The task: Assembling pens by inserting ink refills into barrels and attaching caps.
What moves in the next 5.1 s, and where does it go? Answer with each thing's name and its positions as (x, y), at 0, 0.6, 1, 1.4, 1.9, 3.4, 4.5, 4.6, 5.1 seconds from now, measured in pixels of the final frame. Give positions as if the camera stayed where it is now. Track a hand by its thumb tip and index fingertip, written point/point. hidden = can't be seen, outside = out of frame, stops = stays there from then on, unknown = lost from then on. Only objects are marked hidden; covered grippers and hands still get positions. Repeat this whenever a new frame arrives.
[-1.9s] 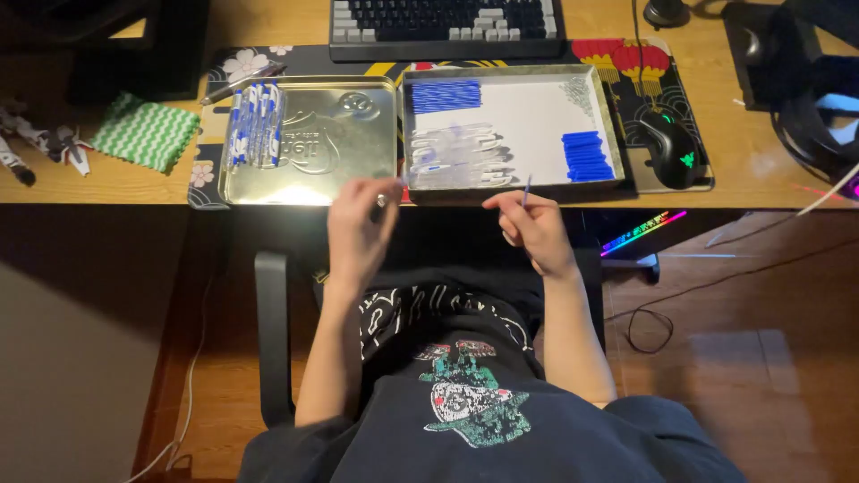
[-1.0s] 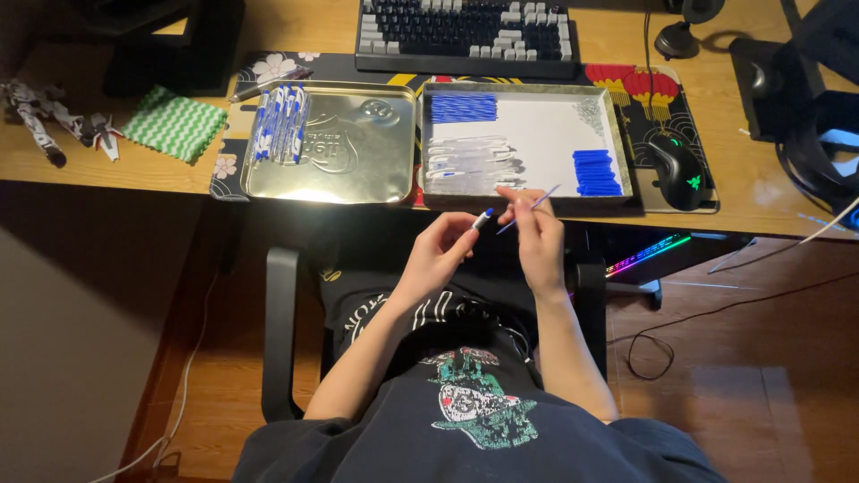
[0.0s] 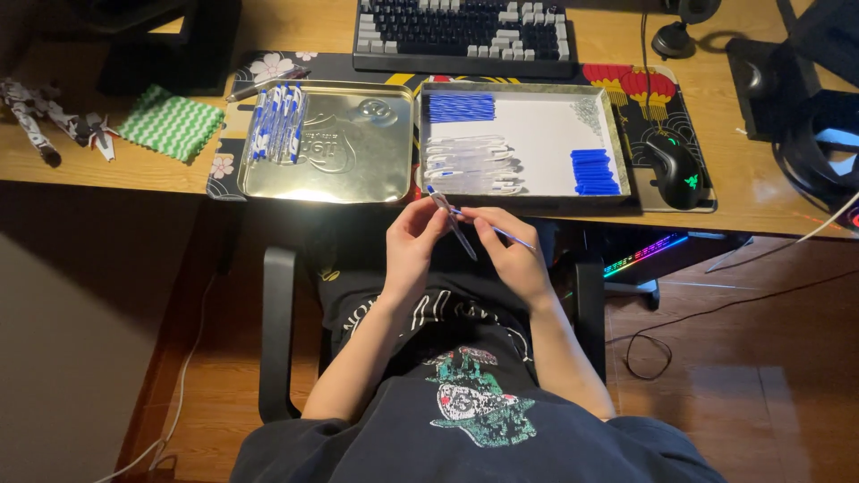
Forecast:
thin blue ink refill: (498, 229) (493, 238) (515, 221) (507, 206) (527, 232) hidden (522, 240) (527, 237) (585, 191)
clear pen barrel with white clip: (452, 224) (454, 225) (462, 234) (466, 230) (471, 233) (491, 242) (475, 225) (479, 223) (515, 208)
blue pen push cap: (429, 189) (437, 197) (450, 202) (470, 210) (487, 226) (590, 174) hidden hidden hidden
left hand: (445, 210)/(442, 196) (450, 215)/(445, 199) (464, 226)/(462, 211) (472, 230)/(473, 216) (481, 243)/(473, 227) (491, 251)/(500, 239) (470, 223)/(463, 204) (461, 218)/(461, 203) (476, 232)/(482, 223)
right hand: (475, 218)/(461, 212) (466, 224)/(452, 216) (487, 214)/(472, 223) (496, 214)/(477, 209) (481, 225)/(478, 218) (587, 183)/(587, 178) (502, 248)/(495, 240) (505, 243)/(498, 235) (535, 202)/(535, 192)

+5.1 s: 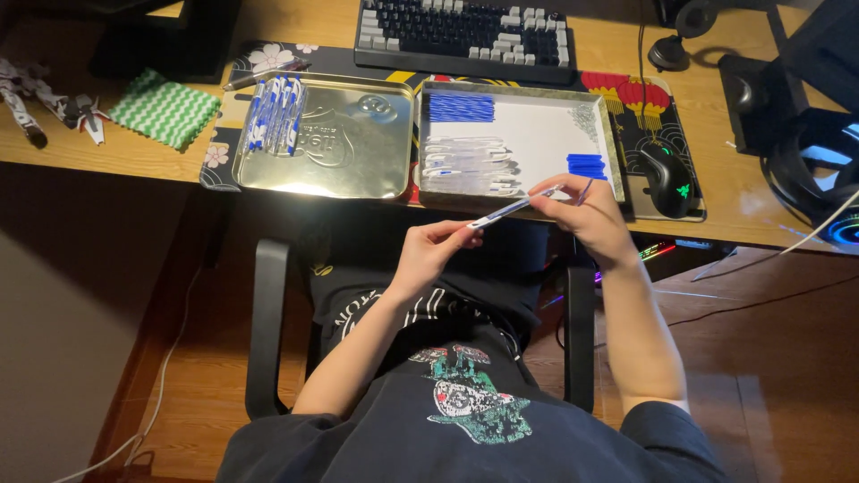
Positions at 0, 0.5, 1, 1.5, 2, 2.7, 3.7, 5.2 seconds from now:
thin blue ink refill: (582, 193) (580, 167) (650, 126) hidden hidden (491, 105) hidden (480, 105)
clear pen barrel with white clip: (513, 208) (528, 149) (584, 86) (482, 118) (460, 132) hidden hidden hidden
thin blue ink refill: (502, 213) (493, 199) (484, 202) (473, 187) (469, 180) (460, 176) (476, 187) (488, 116)
left hand: (474, 230)/(480, 221) (479, 235)/(481, 230) (474, 234)/(478, 231) (467, 227)/(470, 225) (462, 222)/(466, 221) (452, 215)/(458, 212) (465, 223)/(472, 224) (459, 218)/(468, 214)
right hand: (533, 202)/(533, 192) (522, 151)/(522, 142) (597, 102)/(578, 104) (489, 128)/(489, 122) (462, 137)/(465, 138) (462, 107)/(459, 120) (589, 109)/(590, 113) (478, 116)/(478, 126)

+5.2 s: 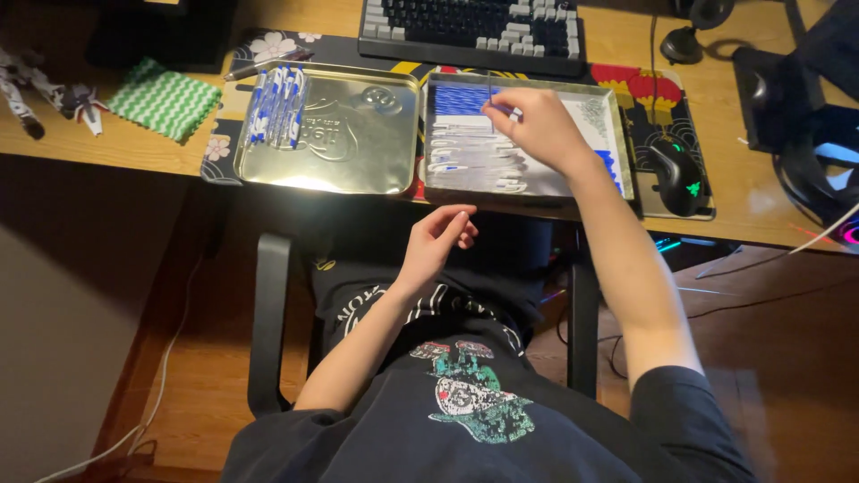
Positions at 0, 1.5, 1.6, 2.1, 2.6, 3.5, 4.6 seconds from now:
thin blue ink refill: (490, 98) hidden hidden (623, 204) (592, 205) (527, 217) (501, 248)
clear pen barrel with white clip: hidden hidden hidden (298, 101) (292, 107) (444, 213) (458, 229)
blue pen push cap: hidden hidden hidden hidden hidden (453, 204) (430, 196)
left hand: (467, 216)/(476, 211) (425, 197)/(437, 209) (387, 176)/(401, 180) (312, 146)/(310, 141) (294, 150)/(288, 139) (454, 211)/(458, 202) (447, 206)/(442, 191)
right hand: (487, 110)/(487, 120) (528, 80)/(515, 87) (563, 85)/(539, 88) (634, 185)/(595, 183) (602, 185)/(561, 191) (528, 200)/(500, 208) (476, 231)/(462, 223)

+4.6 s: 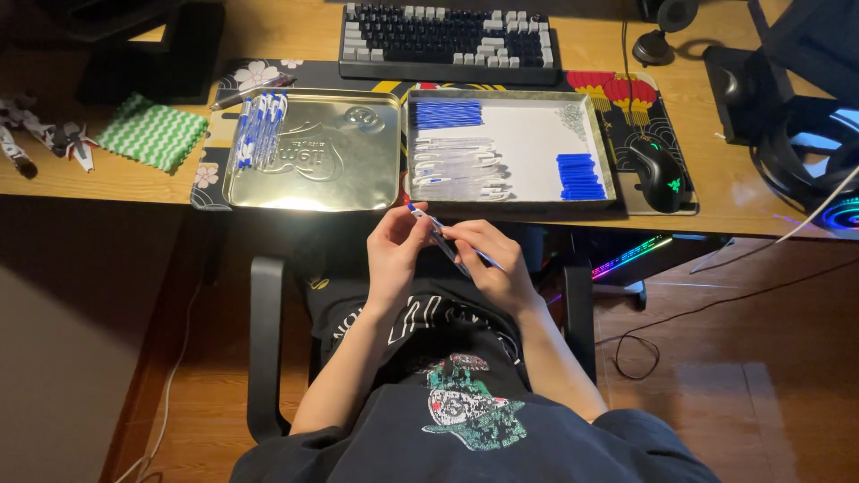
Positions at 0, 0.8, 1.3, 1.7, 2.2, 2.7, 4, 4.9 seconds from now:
thin blue ink refill: (483, 255) (495, 237) (501, 228) (507, 224) (497, 225) (529, 233) hidden (493, 261)
clear pen barrel with white clip: (440, 239) (449, 230) (454, 239) (452, 238) (467, 241) (480, 251) (486, 262) (461, 240)
blue pen push cap: (412, 208) (426, 203) (438, 212) (437, 210) (477, 233) (498, 235) (578, 169) hidden
left hand: (430, 217)/(425, 203) (447, 228)/(442, 211) (455, 237)/(450, 219) (451, 233)/(446, 217) (476, 250)/(469, 237) (480, 260)/(487, 251) (485, 268)/(492, 261) (462, 240)/(455, 217)
right hand: (458, 240)/(443, 233) (478, 227)/(459, 225) (485, 224)/(467, 227) (501, 217)/(480, 230) (471, 234)/(468, 224) (500, 227)/(491, 224) (575, 179)/(575, 173) (481, 270)/(471, 264)

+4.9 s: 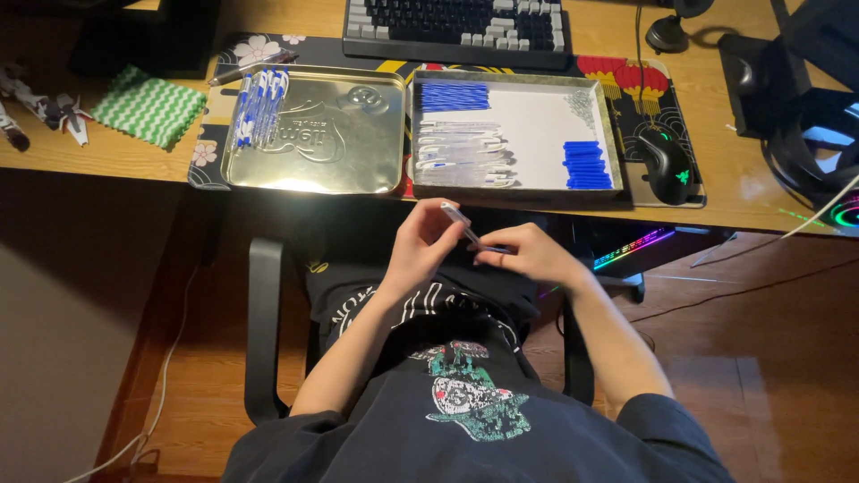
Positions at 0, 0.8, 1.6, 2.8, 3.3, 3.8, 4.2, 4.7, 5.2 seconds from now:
thin blue ink refill: (494, 250) (567, 198) (646, 117) (504, 134) (497, 141) (594, 66) (587, 67) (579, 68) (447, 184)
clear pen barrel with white clip: (463, 227) (514, 212) (607, 94) hidden hidden hidden hidden hidden hidden
thin blue ink refill: hidden (502, 220) (507, 225) (460, 179) (457, 183) (467, 179) (465, 178) (462, 176) (431, 179)
small metal spring: hidden hidden (525, 210) (467, 149) (466, 154) (570, 77) hidden hidden hidden
left hand: (464, 227)/(457, 204) (475, 238)/(483, 240) (482, 250)/(490, 250) (455, 218)/(463, 214) (455, 216)/(462, 213) (457, 219)/(466, 218) (455, 218)/(466, 218) (453, 216)/(464, 216) (437, 208)/(448, 201)
right hand: (481, 258)/(472, 251) (524, 205)/(522, 195) (607, 104)/(584, 88) (489, 150)/(468, 138) (469, 165)/(464, 158) (569, 80)/(570, 82) (596, 90)/(606, 104) (583, 74)/(582, 79) (435, 194)/(430, 191)

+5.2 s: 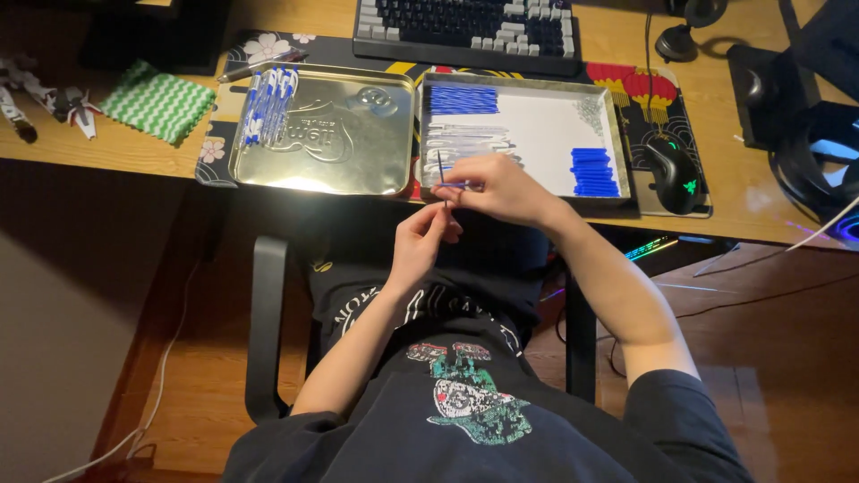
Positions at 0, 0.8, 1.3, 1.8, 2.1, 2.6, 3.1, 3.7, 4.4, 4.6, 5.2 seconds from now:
thin blue ink refill: (458, 185) hidden hidden hidden (619, 173) (580, 192) (580, 212) (543, 206) (501, 233) stops
thin blue ink refill: (442, 180) (464, 113) hidden hidden hidden hidden hidden hidden hidden hidden hidden
clear pen with blue push cap: hidden hidden hidden (286, 101) (297, 105) (336, 103) (526, 220) (469, 213) (456, 220) stops
left hand: (446, 210)/(457, 203) (434, 204)/(455, 206) (435, 203)/(454, 221) (304, 147)/(295, 138) (293, 148)/(286, 145) (321, 142)/(319, 141) (485, 252)/(486, 241) (473, 227)/(474, 213) (467, 222)/(460, 204) stops
right hand: (446, 195)/(440, 192) (480, 113)/(484, 120) (486, 93)/(477, 99) (589, 139)/(563, 157) (603, 174)/(580, 176) (568, 192)/(546, 200) (539, 210)/(535, 206) (529, 195)/(509, 216) (479, 223)/(467, 218) stops

